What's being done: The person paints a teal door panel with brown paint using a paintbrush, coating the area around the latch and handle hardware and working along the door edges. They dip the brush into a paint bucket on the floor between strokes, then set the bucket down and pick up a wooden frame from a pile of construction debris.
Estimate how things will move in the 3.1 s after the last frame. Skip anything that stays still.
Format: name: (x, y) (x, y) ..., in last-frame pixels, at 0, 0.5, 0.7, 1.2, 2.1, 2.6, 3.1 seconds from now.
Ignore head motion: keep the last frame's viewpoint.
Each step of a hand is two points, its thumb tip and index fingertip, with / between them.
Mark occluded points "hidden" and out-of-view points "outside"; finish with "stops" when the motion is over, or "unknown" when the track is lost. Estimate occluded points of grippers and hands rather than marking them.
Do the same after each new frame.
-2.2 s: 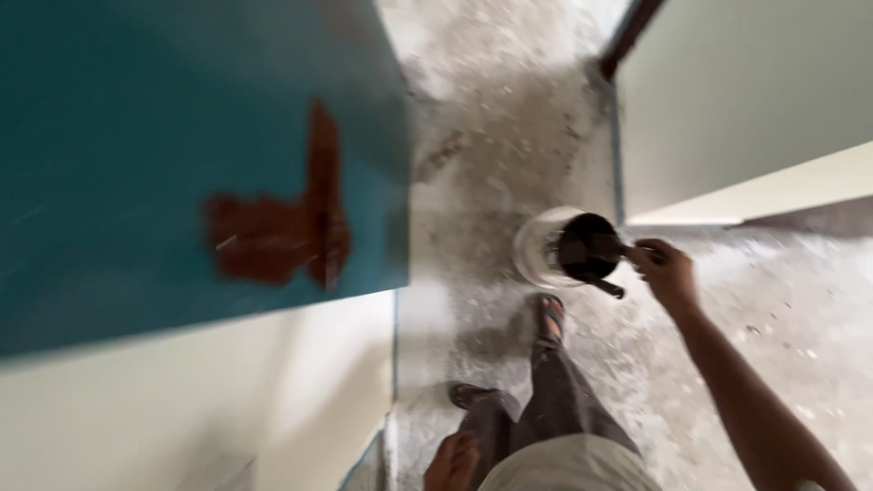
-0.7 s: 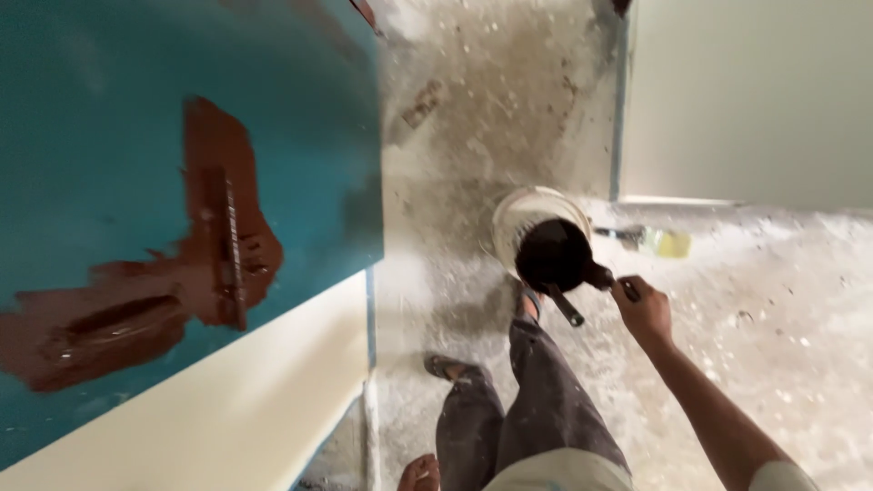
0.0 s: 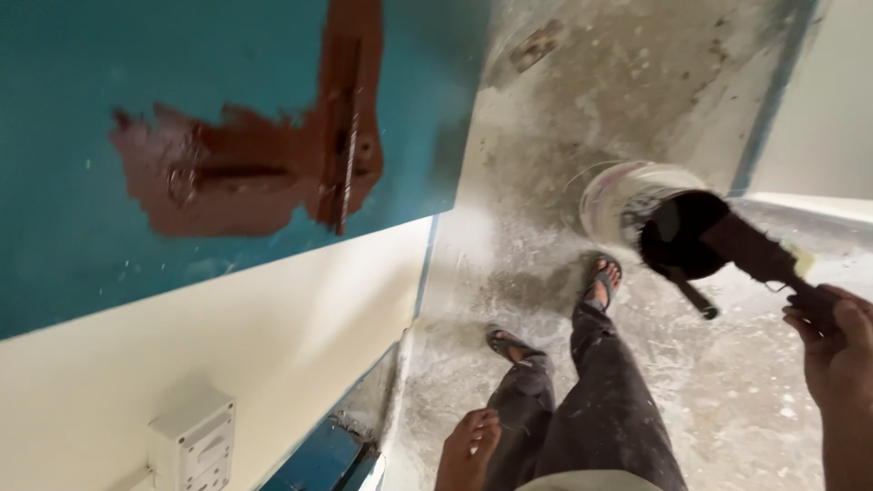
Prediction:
paintbrush coated in brown paint: (771, 267) (508, 197) (495, 185) (481, 186) (479, 189) (479, 190) (477, 203)
left hand: (493, 432)/(489, 415) (466, 343)/(463, 335) (462, 310)/(458, 301) (461, 287)/(457, 276) stops
right hand: (829, 308)/(813, 297) (539, 202)/(534, 198) (511, 184)/(508, 181) (490, 186)/(488, 182) (488, 193)/(485, 188) (487, 194)/(485, 190) (484, 208)/(482, 205)

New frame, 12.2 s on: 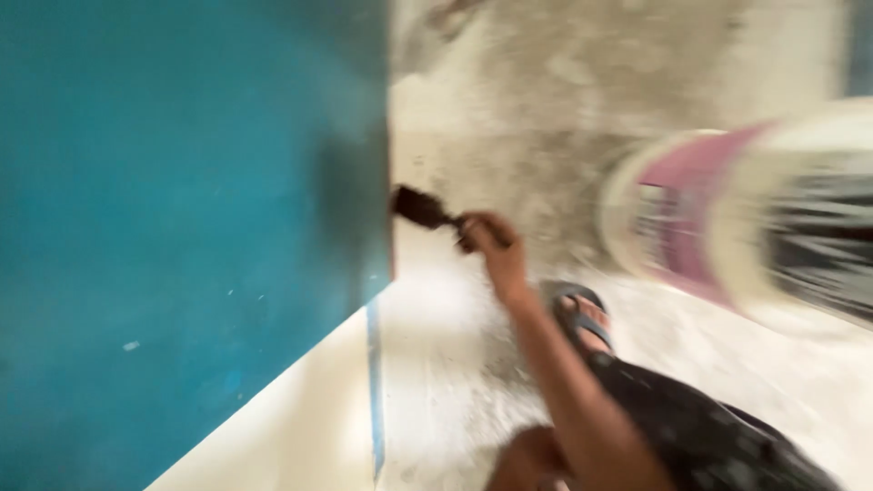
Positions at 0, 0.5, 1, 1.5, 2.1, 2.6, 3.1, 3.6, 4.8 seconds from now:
paintbrush coated in brown paint: (442, 218) hidden outside outside outside outside outside hidden hidden
black-and-white can of brown paint: (823, 248) (823, 248) (823, 248) (823, 248) outside outside outside outside outside
left hand: (514, 487)/(505, 470) (787, 447)/(731, 413) outside outside outside outside outside unknown

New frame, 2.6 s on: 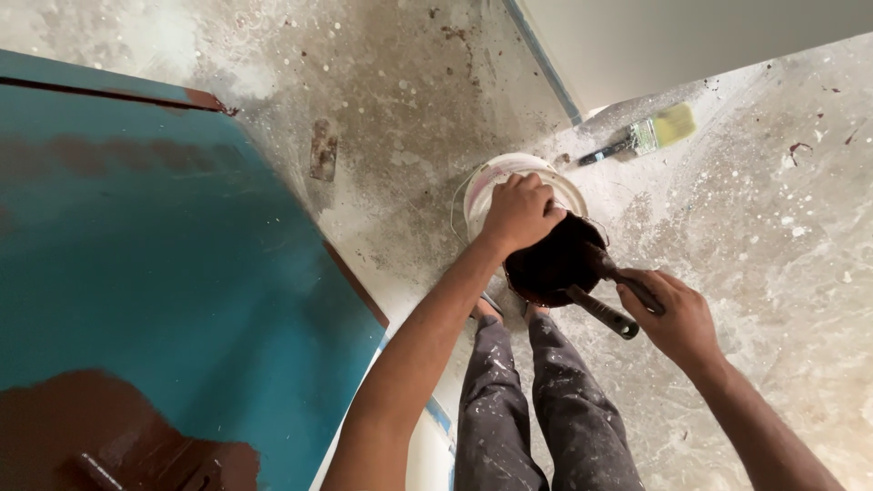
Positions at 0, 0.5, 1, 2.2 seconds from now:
paintbrush coated in brown paint: (617, 276) (615, 280) (593, 295) (320, 76)
black-and-white can of brown paint: (554, 255) (548, 251) (518, 244) (334, 125)
dark-handled stirring tool: (604, 314) (600, 313) (574, 330) (323, 103)
left hand: (562, 210)/(547, 201) (575, 261)/(562, 249) (520, 287)/(508, 291) (268, 93)/(283, 113)
right hand: (621, 292)/(623, 273) (621, 298)/(626, 278) (602, 326)/(605, 301) (326, 87)/(326, 72)

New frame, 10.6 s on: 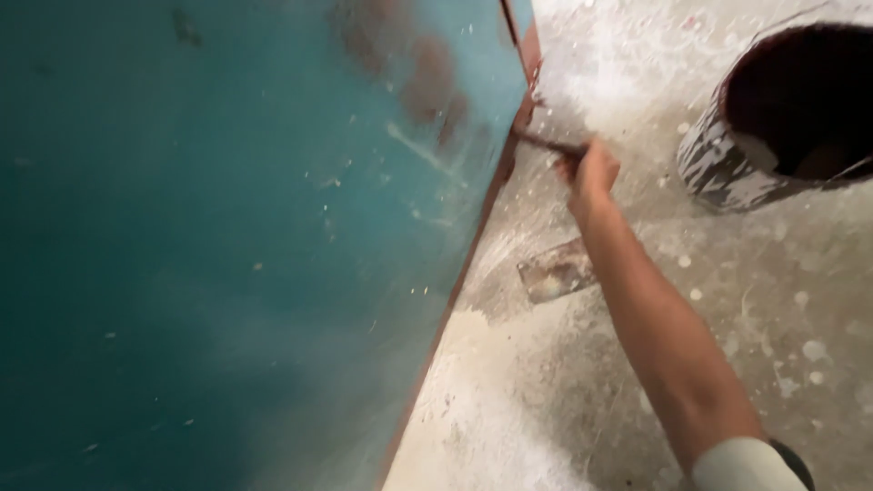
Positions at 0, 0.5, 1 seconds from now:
paintbrush coated in brown paint: (548, 145) (525, 212) (536, 295)
right hand: (593, 140)/(575, 148) (562, 210)/(544, 216) (552, 283)/(546, 283)

